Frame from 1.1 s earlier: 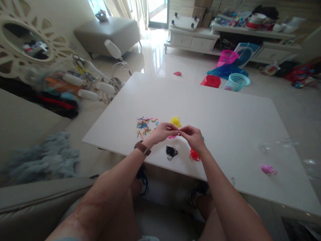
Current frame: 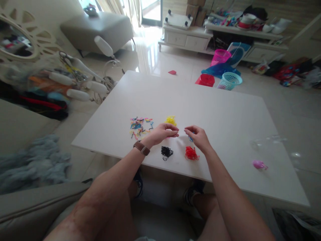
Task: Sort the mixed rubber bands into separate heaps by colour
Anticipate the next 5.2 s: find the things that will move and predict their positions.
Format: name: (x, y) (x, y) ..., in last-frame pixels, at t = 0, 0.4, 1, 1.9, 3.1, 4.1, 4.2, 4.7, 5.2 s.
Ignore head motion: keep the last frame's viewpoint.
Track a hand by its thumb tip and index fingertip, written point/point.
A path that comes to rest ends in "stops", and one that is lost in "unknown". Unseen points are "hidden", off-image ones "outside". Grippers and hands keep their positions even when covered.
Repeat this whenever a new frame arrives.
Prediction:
yellow rubber band: hidden (178, 134) (179, 134) (184, 131) (175, 127) (170, 124) hidden hidden hidden
left hand: (179, 133)/(178, 131) (181, 135)/(177, 131) (182, 135)/(178, 132) (164, 131)/(166, 128) (141, 122)/(142, 122) (142, 122)/(143, 123) (140, 121)/(140, 122) (136, 130)/(138, 129) (141, 131)/(141, 130)
right hand: (185, 130)/(185, 130) (179, 135)/(178, 132) (178, 135)/(179, 135) (184, 129)/(185, 130) (177, 123)/(178, 122) (171, 124)/(171, 126) (173, 123)/(172, 125) (179, 123)/(179, 125) (184, 124)/(182, 127)

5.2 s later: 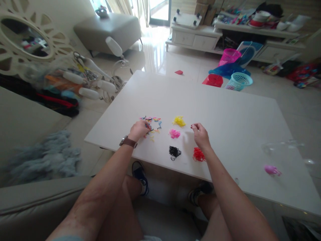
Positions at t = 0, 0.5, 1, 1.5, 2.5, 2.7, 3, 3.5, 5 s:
yellow rubber band: hidden hidden hidden (176, 132) (184, 128) (183, 124) hidden hidden hidden
black rubber band: hidden hidden (155, 127) (175, 135) (177, 140) (176, 139) (176, 139) (177, 138) (179, 140)
left hand: (149, 130)/(149, 129) (150, 130)/(148, 132) (157, 127)/(155, 125) (176, 135)/(176, 133) (177, 140)/(178, 137) (177, 139)/(177, 136) (177, 137)/(176, 134) (178, 138)/(176, 133) (179, 141)/(179, 136)
right hand: (193, 125)/(191, 127) (193, 125)/(191, 128) (191, 126)/(190, 128) (177, 133)/(177, 132) (185, 125)/(186, 127) (185, 123)/(185, 123) (180, 126)/(180, 128) (176, 135)/(175, 135) (181, 139)/(177, 136)

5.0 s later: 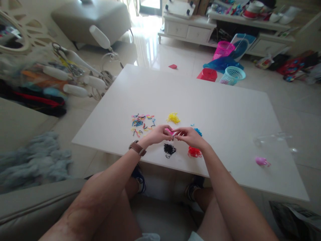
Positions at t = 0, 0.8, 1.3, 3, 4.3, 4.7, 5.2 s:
black rubber band: (173, 138) (170, 146) hidden hidden hidden hidden hidden
yellow rubber band: hidden hidden hidden hidden (150, 124) (164, 129) (166, 130)
right hand: (175, 137)/(172, 134) (173, 147)/(172, 147) (171, 135)/(171, 136) (182, 124)/(182, 122) (179, 125)/(179, 124) (167, 131)/(166, 127) (167, 131)/(168, 131)

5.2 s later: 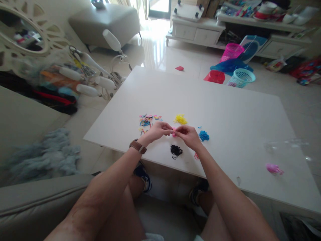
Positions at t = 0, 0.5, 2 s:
yellow rubber band: (174, 131) (179, 130) (182, 121)
right hand: (175, 132)/(175, 132) (180, 130)/(180, 130) (183, 121)/(183, 119)

